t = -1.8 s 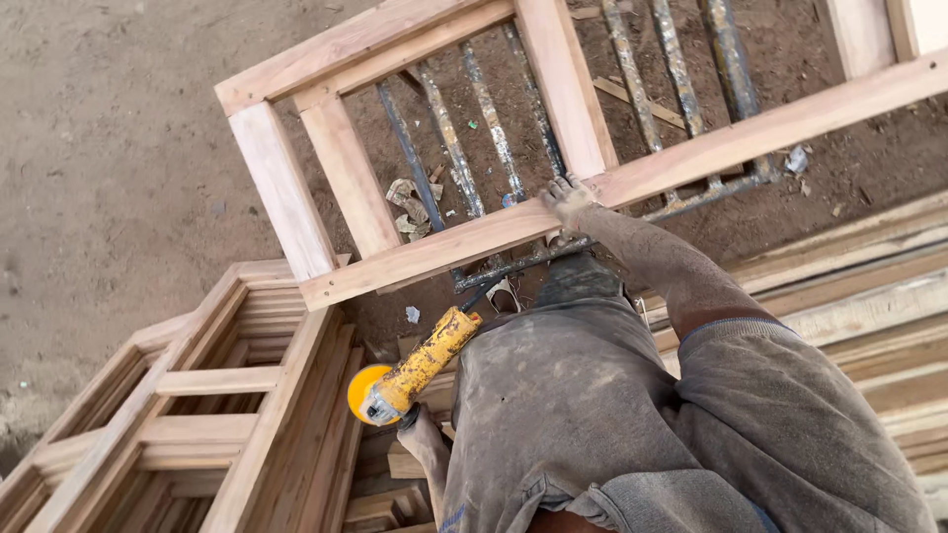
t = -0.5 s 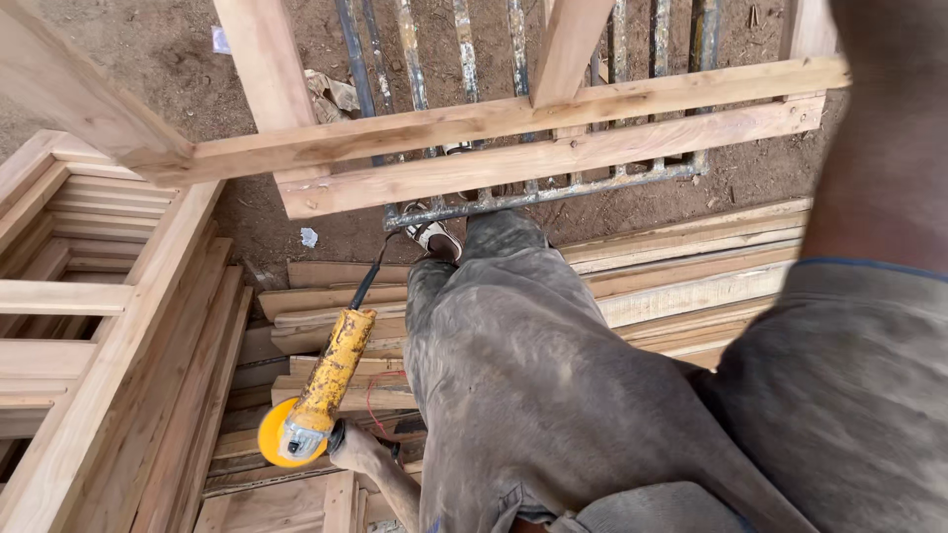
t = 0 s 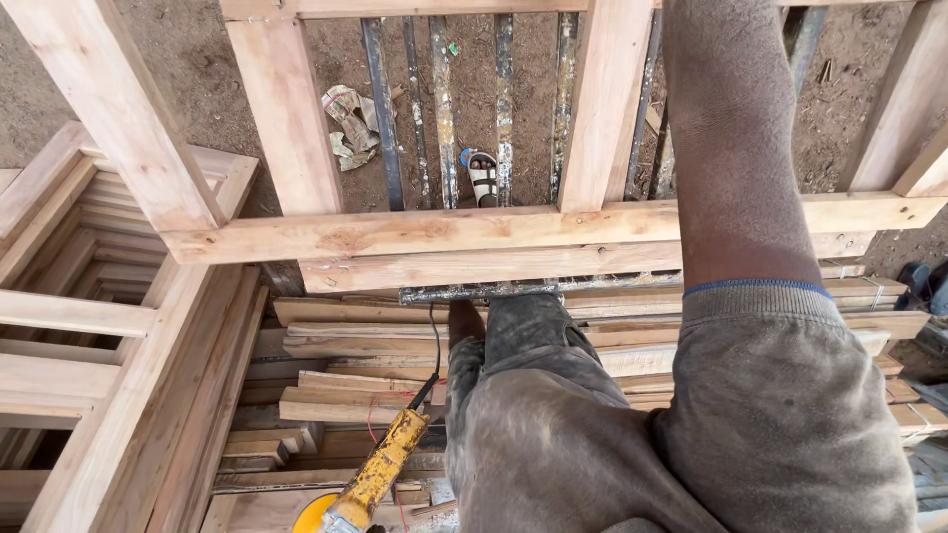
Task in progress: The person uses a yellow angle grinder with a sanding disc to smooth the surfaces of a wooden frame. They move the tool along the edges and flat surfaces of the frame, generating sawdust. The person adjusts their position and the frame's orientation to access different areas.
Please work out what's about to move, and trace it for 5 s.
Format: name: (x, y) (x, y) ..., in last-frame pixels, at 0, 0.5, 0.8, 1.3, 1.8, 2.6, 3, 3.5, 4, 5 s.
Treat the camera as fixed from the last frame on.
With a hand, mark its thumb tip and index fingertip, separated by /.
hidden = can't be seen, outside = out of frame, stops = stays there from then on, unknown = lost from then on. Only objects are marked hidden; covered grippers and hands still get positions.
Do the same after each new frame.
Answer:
yellow angle grinder: (370, 477) (322, 432) (318, 405) (317, 384) (329, 400) (346, 386) (409, 361) (472, 359) (492, 343) (404, 309)
wooden frame with crossbar: hidden (551, 87) (503, 55) (507, 62) (520, 55) (541, 210) stops
left hand: (335, 440)/(334, 453) (329, 447)/(329, 462) (319, 434)/(323, 448) (317, 416)/(324, 427) (326, 431)/(333, 444) (349, 416)/(355, 423) (406, 384)/(407, 384) (457, 386)/(451, 381) (465, 365)/(458, 361) (390, 330)/(388, 327)

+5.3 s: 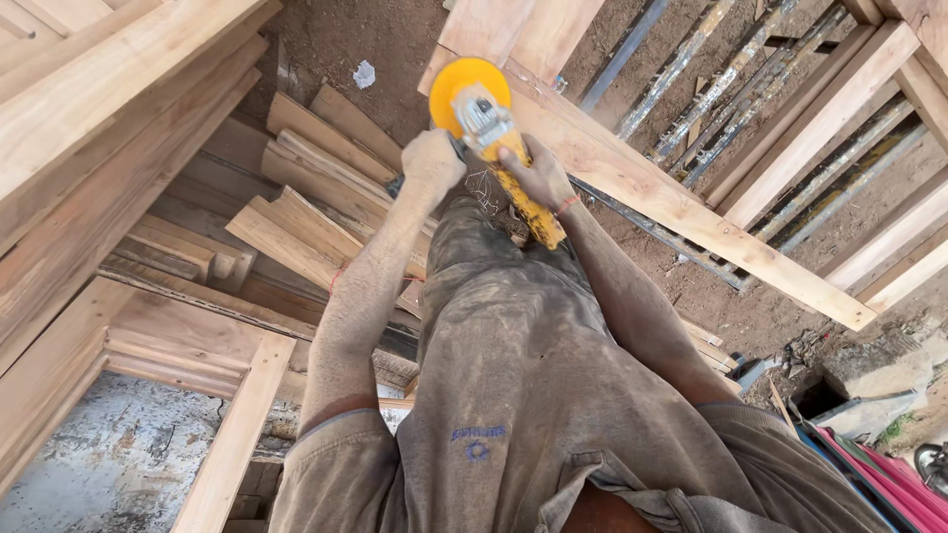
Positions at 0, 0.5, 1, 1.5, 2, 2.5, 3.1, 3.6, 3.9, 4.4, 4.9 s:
yellow angle grinder: (498, 144) (501, 133) (543, 163) (523, 176) (510, 183) (511, 187) (610, 252) (636, 259) (523, 173) (443, 145) (610, 241)
left hand: (462, 162)/(452, 158) (464, 146)/(451, 143) (496, 161)/(486, 156) (477, 177)/(466, 171) (472, 192)/(459, 193) (480, 193)/(460, 195) (573, 248)/(563, 241) (604, 233)/(601, 228) (484, 163)/(475, 157) (412, 144)/(389, 143) (581, 230)/(562, 223)
right hand: (509, 156)/(521, 149) (506, 140)/(516, 136) (542, 164)/(548, 159) (519, 181)/(534, 157) (507, 195)/(524, 166) (511, 210)/(535, 176) (612, 269)/(627, 251) (644, 266)/(638, 255) (531, 191)/(544, 167) (448, 171)/(474, 139) (616, 259)/(625, 242)

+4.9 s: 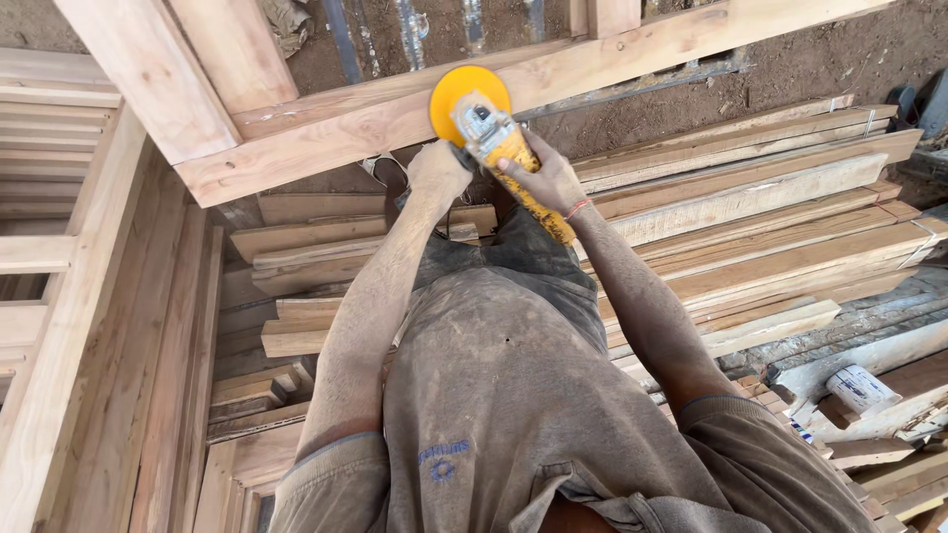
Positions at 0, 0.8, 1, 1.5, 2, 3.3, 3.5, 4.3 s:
yellow angle grinder: (501, 145) (607, 105) (601, 109) (614, 114) (556, 118) (586, 146) (480, 185) (650, 141)
left hand: (468, 160)/(454, 165) (572, 120)/(552, 120) (568, 121)/(548, 122) (577, 122)/(556, 122) (521, 132)/(505, 138) (546, 162)/(533, 162) (452, 202)/(441, 211) (618, 153)/(597, 159)
right hand: (499, 166)/(519, 129) (617, 117)/(626, 92) (614, 119)/(624, 92) (628, 121)/(639, 97) (568, 132)/(580, 97) (595, 161)/(601, 141) (491, 206)/(498, 169) (651, 158)/(656, 140)

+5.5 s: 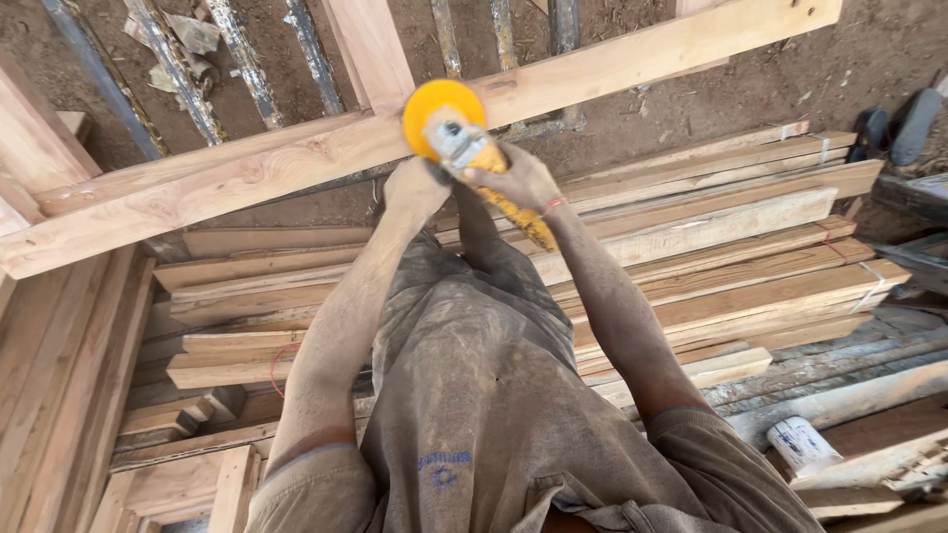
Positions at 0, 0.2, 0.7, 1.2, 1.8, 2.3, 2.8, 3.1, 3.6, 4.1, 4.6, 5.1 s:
yellow angle grinder: (477, 155) (556, 151) (513, 159) (667, 128) (457, 172) (404, 192) (661, 151) (595, 167) (471, 179) (663, 161) (716, 134) (708, 135)
left hand: (453, 175)/(438, 180) (509, 162)/(500, 163) (484, 167)/(470, 171) (614, 125)/(607, 119) (420, 187)/(412, 191) (394, 211)/(378, 220) (610, 157)/(604, 153) (552, 171)/(543, 168) (450, 194)/(427, 198) (627, 155)/(608, 157) (678, 128)/(658, 128) (678, 127)/(660, 125)
right hand: (471, 175)/(495, 149) (542, 157)/(555, 148) (504, 173)/(530, 144) (667, 122)/(660, 123) (449, 189)/(459, 168) (403, 213)/(421, 171) (669, 152)/(669, 139) (605, 169)/(604, 158) (483, 196)/(495, 153) (687, 167)/(689, 148) (750, 138)/(745, 127) (740, 140)/(731, 129)

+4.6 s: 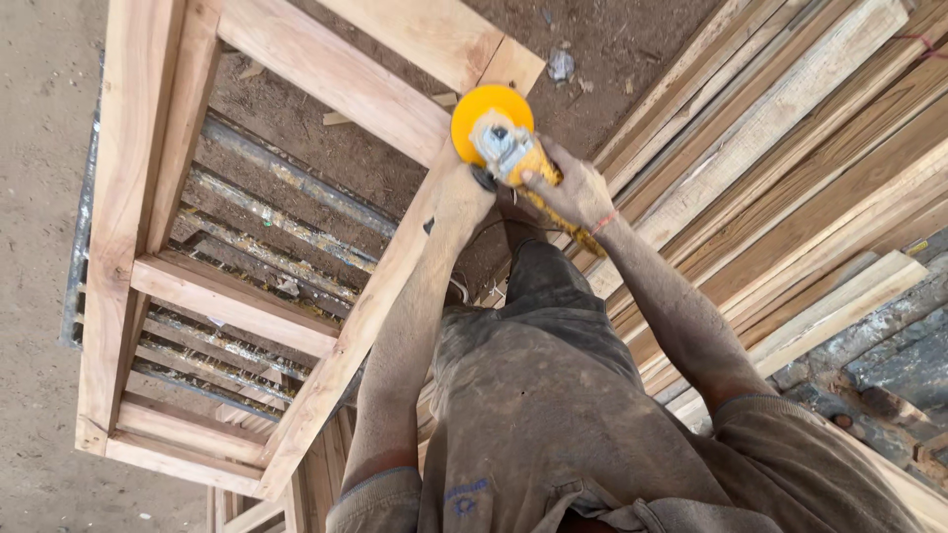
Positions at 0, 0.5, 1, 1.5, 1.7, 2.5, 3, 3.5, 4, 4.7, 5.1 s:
yellow angle grinder: (521, 160) (524, 157) (519, 140) (518, 115) (488, 107) (530, 140) (483, 188) (512, 159) (436, 299) (504, 215) (533, 179)
left hand: (491, 178)/(482, 183) (496, 170)/(486, 174) (486, 161)/(472, 166) (488, 130)/(472, 124) (461, 125)/(450, 126) (498, 128)/(485, 101) (457, 192)/(440, 197) (481, 167)/(467, 159) (418, 307)/(413, 305) (489, 230)/(483, 229) (505, 197)/(497, 198)
right hand: (520, 176)/(538, 135) (527, 169)/(540, 132) (518, 157)/(534, 123) (515, 127)/(535, 93) (495, 126)/(515, 95) (528, 140)/(551, 114) (486, 195)/(503, 158) (516, 172)/(531, 142) (430, 323)/(445, 279) (506, 238)/(523, 195) (536, 198)/(546, 161)

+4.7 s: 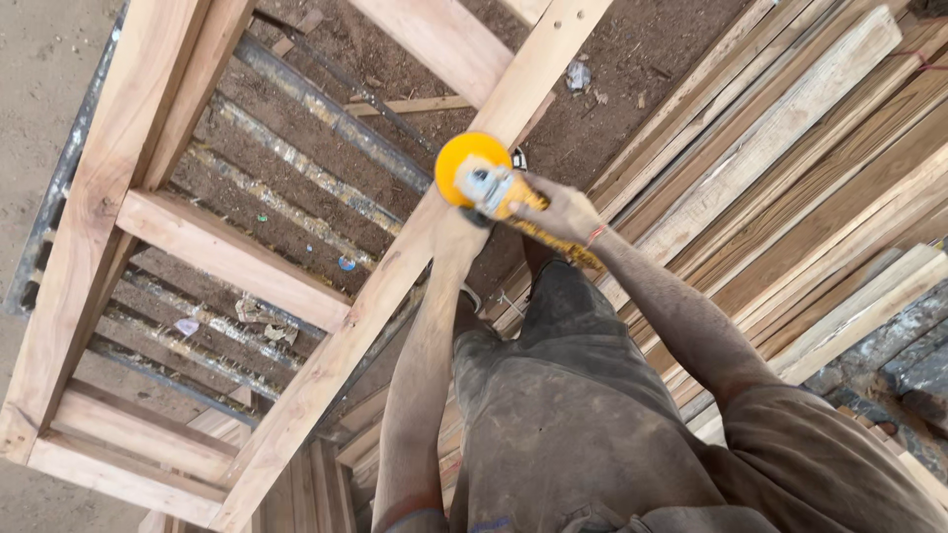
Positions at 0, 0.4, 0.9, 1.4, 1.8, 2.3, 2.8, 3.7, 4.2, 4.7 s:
yellow angle grinder: (507, 195) (536, 157) (406, 350) (499, 261) (697, 84) (417, 353) (424, 375) (440, 396) (354, 499) (470, 378)
left hand: (491, 213)/(483, 214) (506, 181)/(497, 183) (408, 374)/(398, 374) (487, 282)/(481, 283) (626, 86)/(623, 87) (409, 373)/(410, 381) (434, 391)/(431, 393) (430, 413)/(429, 411) (363, 505)/(363, 506) (468, 393)/(462, 395)
right hand: (512, 211)/(525, 174) (544, 165)/(549, 136) (406, 378)/(407, 328) (505, 283)/(510, 235) (691, 92)/(670, 98) (420, 376)/(423, 326) (427, 411)/(423, 357) (445, 415)/(439, 384) outside/(350, 480) (479, 416)/(478, 368)

